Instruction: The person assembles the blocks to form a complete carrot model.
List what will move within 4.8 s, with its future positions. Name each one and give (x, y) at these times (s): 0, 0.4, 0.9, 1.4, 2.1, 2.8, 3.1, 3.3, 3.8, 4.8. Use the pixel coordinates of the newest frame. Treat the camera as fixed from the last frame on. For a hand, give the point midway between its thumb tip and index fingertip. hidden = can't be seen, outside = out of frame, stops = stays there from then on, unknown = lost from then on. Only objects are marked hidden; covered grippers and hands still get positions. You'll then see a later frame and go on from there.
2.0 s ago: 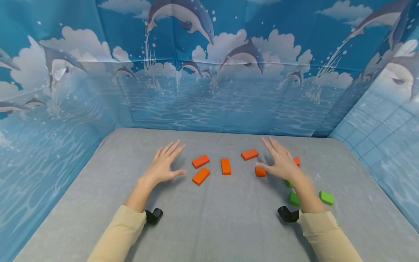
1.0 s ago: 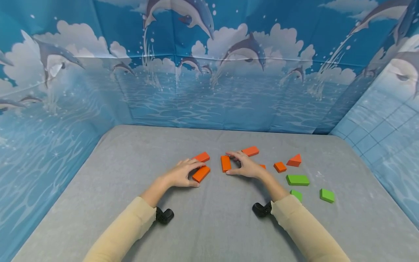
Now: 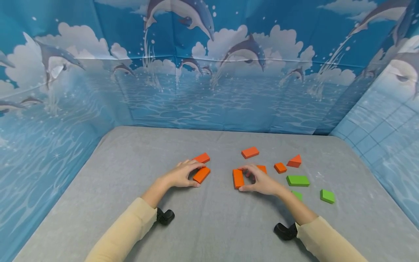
orange rectangular block: (202, 175) (202, 175) (207, 175) (225, 180) stops
coral-orange rectangular block: (202, 159) (202, 159) (202, 159) (202, 159) (202, 159) (202, 159) (202, 159) (204, 159) (204, 159) (217, 177)
left hand: (209, 175) (210, 175) (215, 177) (233, 181) (237, 182) (224, 162) (212, 157) (210, 158) (211, 160) (226, 179)

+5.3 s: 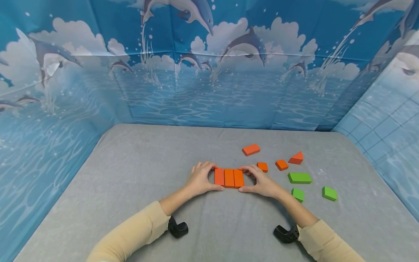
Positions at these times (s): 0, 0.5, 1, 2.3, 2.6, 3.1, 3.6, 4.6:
small orange square block: (263, 167) (263, 167) (263, 167) (262, 168) (259, 170) (249, 169) (228, 188) (225, 192)
right hand: (245, 179) (246, 179) (246, 179) (271, 166) (267, 169) (258, 172) (237, 189) (234, 193)

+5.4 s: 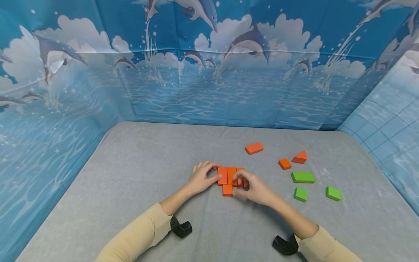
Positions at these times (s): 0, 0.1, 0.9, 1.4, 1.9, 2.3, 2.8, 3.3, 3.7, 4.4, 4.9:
small orange square block: (285, 164) (285, 164) (284, 164) (285, 164) (271, 164) (247, 179) (239, 189) stops
right hand: (240, 186) (247, 179) (293, 163) (292, 164) (279, 165) (255, 181) (246, 190) (245, 191) (245, 191) (263, 155) (265, 146)

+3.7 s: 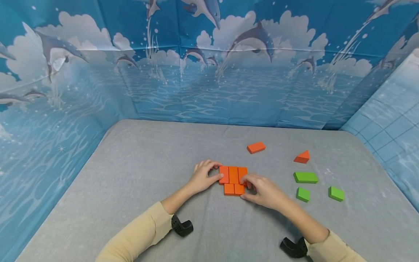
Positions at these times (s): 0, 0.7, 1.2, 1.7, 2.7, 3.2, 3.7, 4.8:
coral-orange rectangular block: (256, 147) (256, 147) (256, 147) (257, 149) (246, 162) (237, 193) (236, 201) (235, 200)
right hand: (247, 191) (265, 155) (268, 145) (267, 146) (258, 165) (249, 193) (247, 202) (246, 202)

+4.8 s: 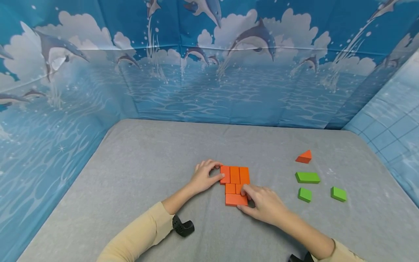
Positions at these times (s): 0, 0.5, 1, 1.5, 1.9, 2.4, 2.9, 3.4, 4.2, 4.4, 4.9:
orange triangular block: (304, 156) (304, 156) (304, 156) (305, 157) (303, 157) (292, 155) (262, 174) (240, 205) (236, 207) stops
right hand: (247, 202) (251, 192) (303, 152) (312, 156) (311, 156) (300, 157) (272, 176) (248, 206) (244, 210) stops

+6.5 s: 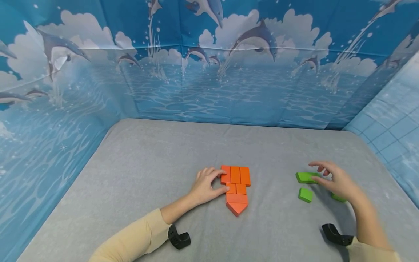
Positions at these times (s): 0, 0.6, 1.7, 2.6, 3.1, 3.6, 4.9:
long green rectangular block: (308, 178) (309, 177) (242, 155) (235, 159) (234, 162) stops
right hand: (315, 172) (320, 177) (253, 156) (246, 158) (245, 161) (245, 162) (345, 189)

